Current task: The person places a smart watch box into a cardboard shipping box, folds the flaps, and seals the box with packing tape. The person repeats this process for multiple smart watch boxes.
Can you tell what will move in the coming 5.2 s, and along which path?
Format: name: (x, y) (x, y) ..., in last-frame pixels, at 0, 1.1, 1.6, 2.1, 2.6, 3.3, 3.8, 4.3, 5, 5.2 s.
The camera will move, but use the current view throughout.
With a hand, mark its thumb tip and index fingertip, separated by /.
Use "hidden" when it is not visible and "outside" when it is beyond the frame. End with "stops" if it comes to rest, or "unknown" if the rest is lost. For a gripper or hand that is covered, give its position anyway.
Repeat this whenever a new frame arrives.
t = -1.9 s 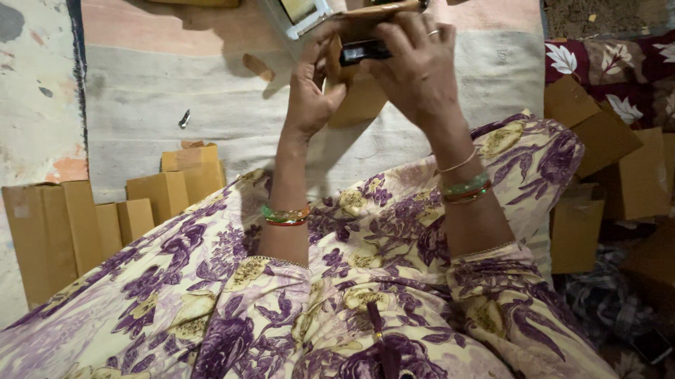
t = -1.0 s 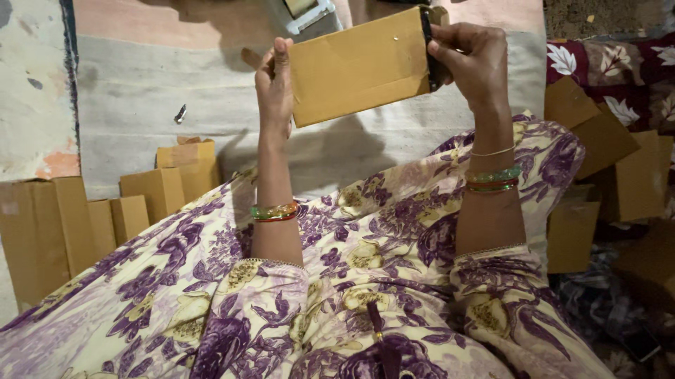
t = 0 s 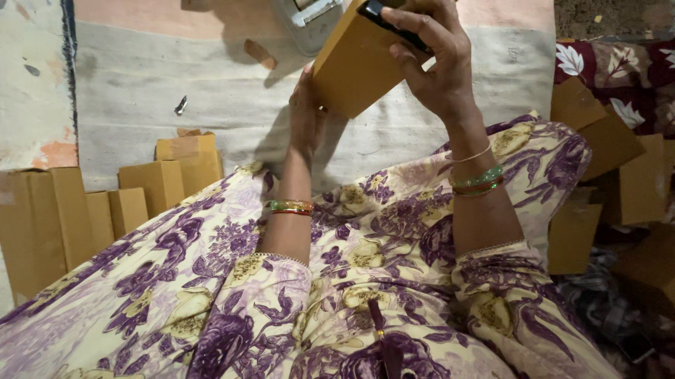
brown cardboard shipping box: (359, 63) (332, 77) (333, 78) (338, 78) (340, 80) (348, 77) (349, 79) (337, 81) (329, 82) (328, 85)
black smart watch box: (392, 27) (339, 61) hidden hidden hidden hidden hidden hidden hidden hidden
left hand: (305, 75)/(320, 70) (309, 50)/(307, 28) (319, 54)/(310, 27) (321, 57)/(319, 30) (315, 59)/(319, 40) (337, 61)/(325, 25) (331, 48)/(334, 34) (321, 57)/(316, 32) (302, 60)/(315, 37) (302, 59)/(316, 37)
right hand: (395, 49)/(392, 16) (373, 67)/(354, 40) (361, 54)/(361, 27) (358, 56)/(358, 37) (358, 64)/(357, 48) (366, 59)/(362, 43) (371, 70)/(367, 52) (360, 79)/(355, 54) (355, 74)/(338, 49) (346, 79)/(333, 46)

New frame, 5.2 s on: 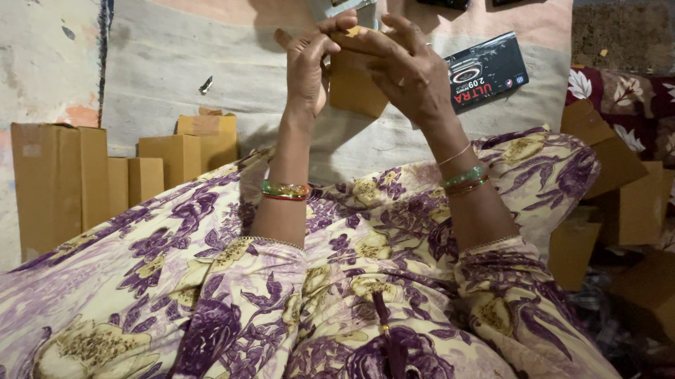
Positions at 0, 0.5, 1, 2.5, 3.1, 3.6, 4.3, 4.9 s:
brown cardboard shipping box: (356, 74) (356, 75) (365, 70) (277, 38) (281, 34) (285, 33) (285, 43) (283, 52)
left hand: (332, 46)/(349, 25) (342, 40)/(348, 28) (355, 40)/(355, 30) (257, 2)/(247, 5) (259, 2)/(262, 1) (283, 24)/outside (276, 23)/(261, 6) (285, 30)/(273, 9)
right hand: (375, 69)/(368, 34) (372, 68)/(366, 46) (382, 67)/(385, 50) outside (353, 18)/(355, 13) (354, 11)/(358, 7) (375, 28)/(379, 32) (291, 17)/outside

